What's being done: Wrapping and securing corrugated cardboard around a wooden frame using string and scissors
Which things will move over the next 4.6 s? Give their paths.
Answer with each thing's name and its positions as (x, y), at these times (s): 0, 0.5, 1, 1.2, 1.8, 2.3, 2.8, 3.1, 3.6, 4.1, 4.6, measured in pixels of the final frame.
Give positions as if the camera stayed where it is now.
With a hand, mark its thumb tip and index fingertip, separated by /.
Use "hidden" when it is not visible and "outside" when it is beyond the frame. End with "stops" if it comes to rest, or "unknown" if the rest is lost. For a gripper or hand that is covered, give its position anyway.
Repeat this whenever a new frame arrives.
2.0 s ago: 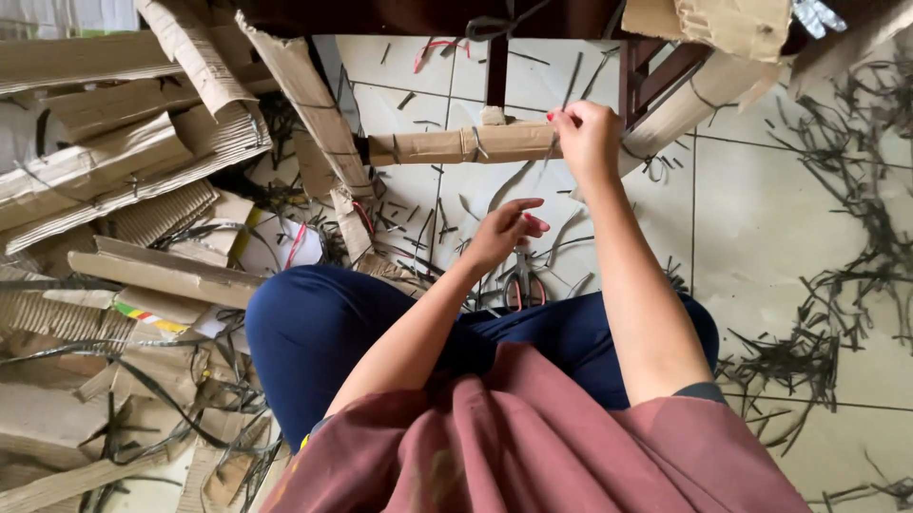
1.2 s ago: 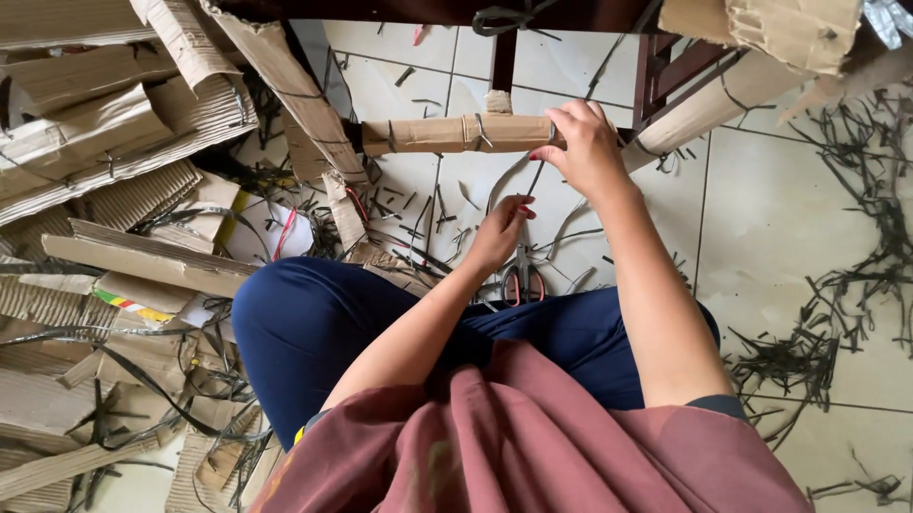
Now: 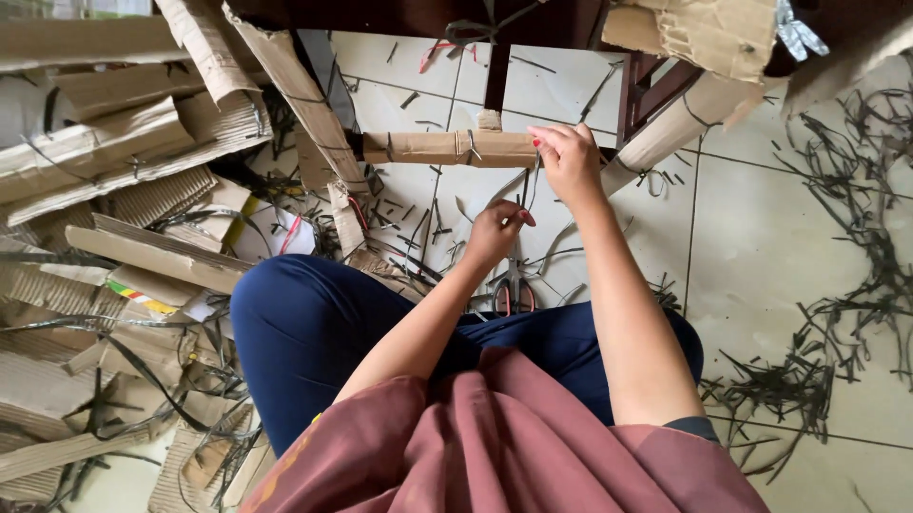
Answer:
black plastic string: (536, 164) (529, 162) (548, 154) (538, 147) (549, 147) (543, 151) stops
left hand: (524, 213)/(532, 224) (515, 227)/(522, 235) (528, 174)/(535, 190) (523, 158)/(530, 155) (526, 177)/(501, 113) (514, 176)/(522, 135) (522, 186)/(520, 175) (513, 187)/(511, 184) (522, 202)/(529, 200) (526, 146)/(528, 140) (518, 146)/(519, 147)
right hand: (533, 138)/(525, 127) (527, 159)/(525, 143) (531, 171)/(532, 170) (525, 171)/(532, 173) (529, 152)/(539, 150) (519, 175)/(525, 175) (533, 175)/(527, 176) (526, 177)/(529, 177) (539, 112)/(534, 120) (550, 124)/(549, 118) (525, 167)/(530, 171)

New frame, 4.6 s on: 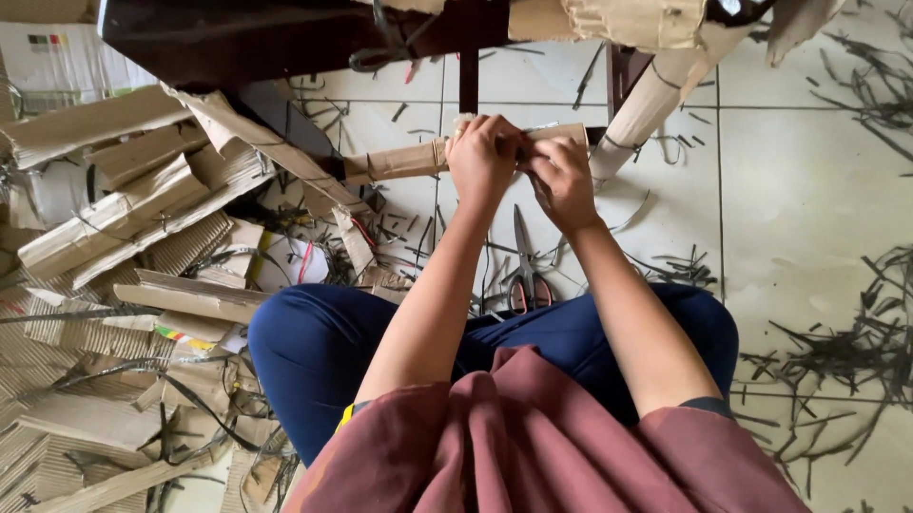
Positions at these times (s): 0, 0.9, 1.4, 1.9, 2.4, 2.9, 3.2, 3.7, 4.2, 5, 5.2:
black plastic string: (525, 148) (530, 134) (521, 140) (517, 141) (510, 154) (528, 171) (528, 171) (528, 171) (518, 152) (530, 137) (530, 137)
scissors with black and orange handles: (525, 265) (525, 265) (525, 265) (525, 265) (525, 265) (525, 265) (536, 271) (574, 259) (592, 232) (582, 240) (570, 237)
left hand: (514, 140)/(514, 141) (526, 138)/(520, 136) (519, 134)/(522, 129) (504, 139)/(504, 135) (499, 131)/(493, 137) (502, 269)/(508, 247) (512, 311)/(514, 307) (534, 204)/(523, 184) (519, 187)/(540, 190) (482, 256)/(487, 244) (484, 287)/(483, 275)
right hand: (517, 163)/(525, 166) (527, 123)/(532, 128) (527, 141)/(527, 138) (544, 148)/(536, 143) (532, 186)/(518, 177) (562, 242)/(562, 243) (534, 302)/(554, 284) (591, 282)/(614, 282) (605, 256)/(616, 253) (603, 258)/(615, 257) (586, 255)/(601, 250)

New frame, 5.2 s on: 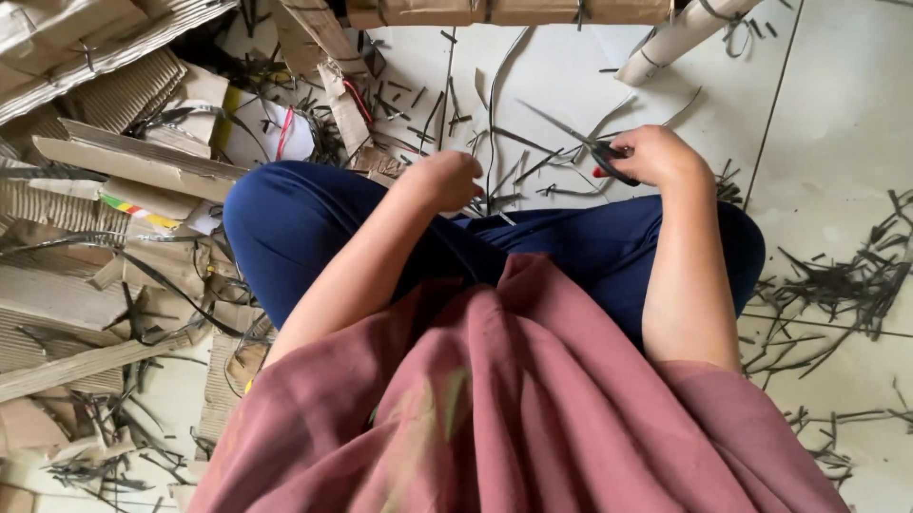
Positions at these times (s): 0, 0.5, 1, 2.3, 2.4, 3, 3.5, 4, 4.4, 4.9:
scissors with black and orange handles: (589, 144) (573, 162) (570, 182) stops
black plastic string: (492, 114) (507, 128) (562, 163) (438, 145) (444, 150) (496, 144) (491, 140) (482, 131) (492, 134) (493, 137)
left hand: (481, 193)/(478, 179) (507, 159)/(507, 153) (538, 186)/(533, 168) (505, 94)/(540, 93) (515, 100)/(547, 99) (544, 129)/(548, 120) (541, 137)/(541, 131) (539, 138)/(534, 134) (541, 138)/(541, 139) (550, 144)/(554, 143)
right hand: (597, 169)/(612, 165) (611, 195)/(613, 177) (540, 139)/(542, 146) (539, 177)/(534, 164) (547, 165)/(541, 143) (542, 135)/(551, 137) (550, 133)/(551, 144) (547, 131)/(550, 127) (558, 129)/(552, 131) (551, 134)/(558, 137)

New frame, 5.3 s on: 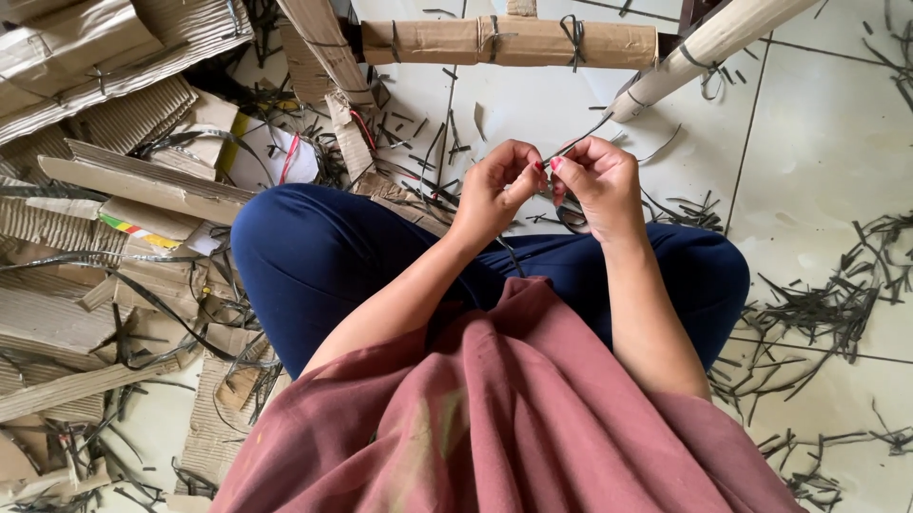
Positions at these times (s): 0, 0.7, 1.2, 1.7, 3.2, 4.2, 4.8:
black plastic string: (544, 168) (540, 183) (537, 195) (547, 175) (543, 178) (537, 177) (534, 169)
left hand: (539, 166)/(542, 166) (539, 167)/(539, 160) (542, 173)/(543, 172) (545, 171)/(544, 170) (541, 160)/(541, 157) (520, 142)/(528, 143) (505, 131)/(513, 127)
right hand: (553, 158)/(557, 165) (545, 178)/(552, 171) (547, 170)/(552, 169) (554, 165)/(558, 168) (551, 172)/(548, 170) (569, 148)/(569, 155) (567, 162)/(565, 166)

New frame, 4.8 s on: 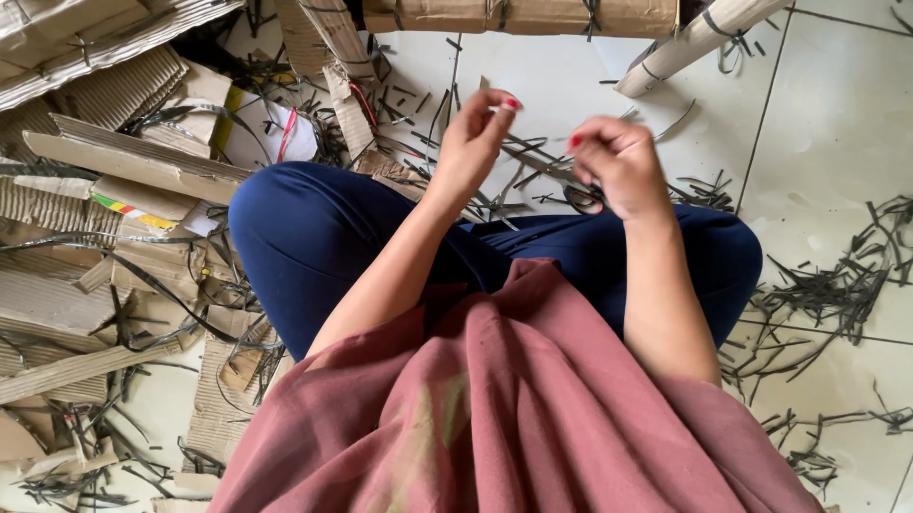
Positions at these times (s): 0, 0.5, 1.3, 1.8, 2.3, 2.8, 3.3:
black plastic string: (539, 151) (555, 142) (576, 130) (519, 156) (545, 163) (587, 145) (618, 98)
left hand: (509, 111)/(518, 106) (488, 97)/(498, 123) (525, 130)/(529, 152) (490, 97)/(512, 108) (523, 202)/(516, 198) (465, 104)/(478, 87) unknown
right hand: (573, 143)/(571, 148) (613, 106)/(608, 109) (613, 111)/(601, 141) (514, 168)/(517, 160) (536, 178)/(534, 167) (561, 159)/(577, 151) (602, 104)/(605, 105)

